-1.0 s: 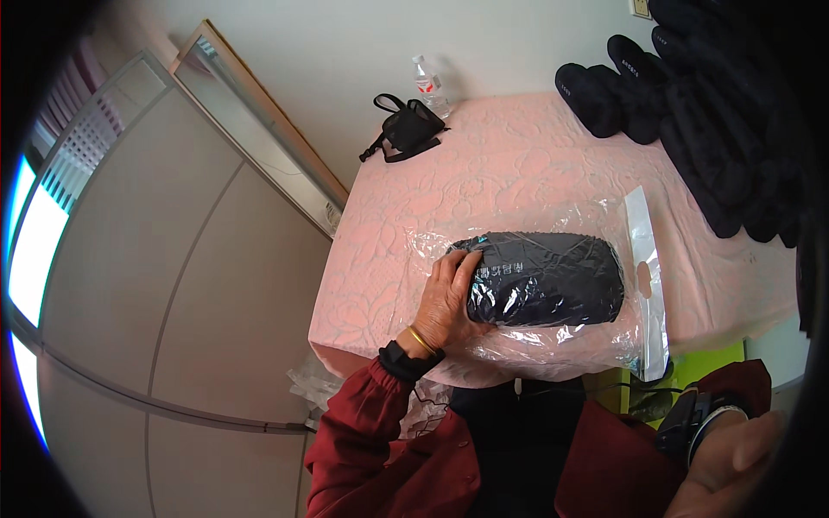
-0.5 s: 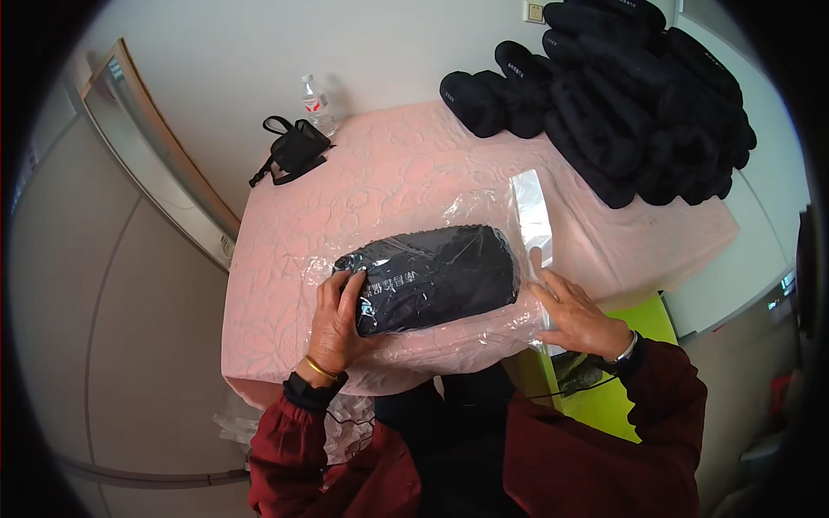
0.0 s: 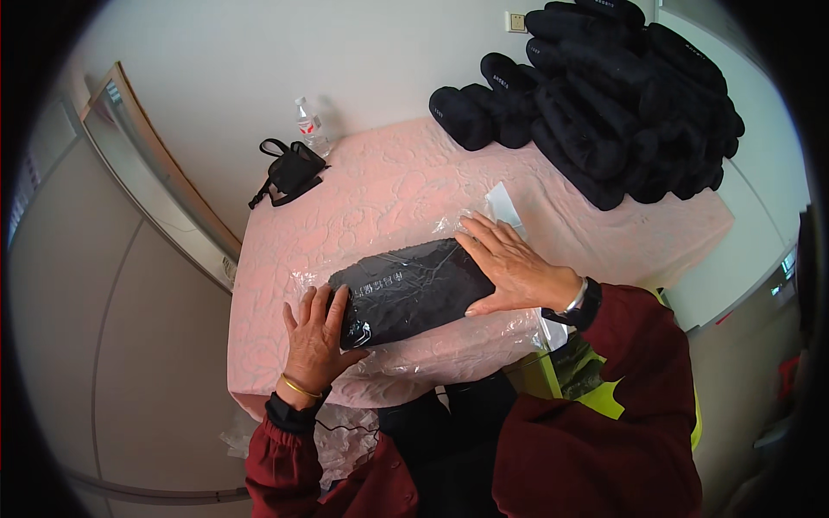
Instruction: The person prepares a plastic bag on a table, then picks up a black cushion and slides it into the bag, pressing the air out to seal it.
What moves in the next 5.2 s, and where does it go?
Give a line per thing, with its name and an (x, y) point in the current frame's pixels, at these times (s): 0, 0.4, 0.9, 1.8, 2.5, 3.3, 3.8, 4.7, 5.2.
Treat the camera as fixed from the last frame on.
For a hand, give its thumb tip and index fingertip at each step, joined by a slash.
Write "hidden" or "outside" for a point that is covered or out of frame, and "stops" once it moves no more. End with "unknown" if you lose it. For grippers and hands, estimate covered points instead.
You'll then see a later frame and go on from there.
black cushion in clear plastic bag: (412, 291) (382, 301) (411, 295) (398, 304) (399, 297) (413, 298) (399, 277) (394, 262) (402, 266)
left hand: (357, 360)/(344, 289) (454, 340)/(438, 253) (372, 367)/(348, 277) (375, 362)/(357, 291) (375, 354)/(341, 273) (402, 375)/(348, 315) (428, 362)/(371, 304) (414, 325)/(393, 274) (378, 312)/(333, 283)
right hand: (471, 302)/(460, 237) (442, 337)/(412, 272) (470, 334)/(436, 264) (446, 336)/(428, 260) (459, 334)/(421, 263) (479, 293)/(477, 236) (414, 291)/(410, 238) (426, 302)/(422, 251) (460, 306)/(472, 246)

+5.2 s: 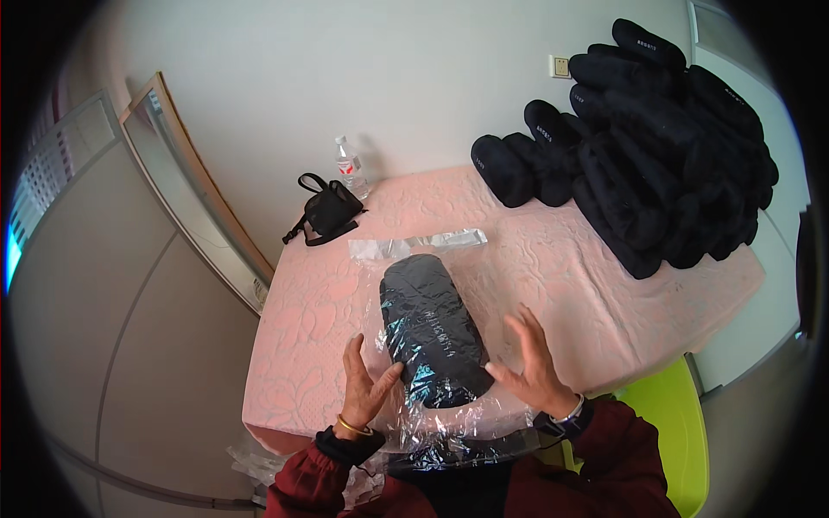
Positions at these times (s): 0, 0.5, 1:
left hand: (403, 372)/(362, 336) (399, 384)/(357, 359) (412, 397)/(386, 366)
right hand: (485, 377)/(505, 318) (486, 370)/(511, 325) (469, 374)/(453, 371)

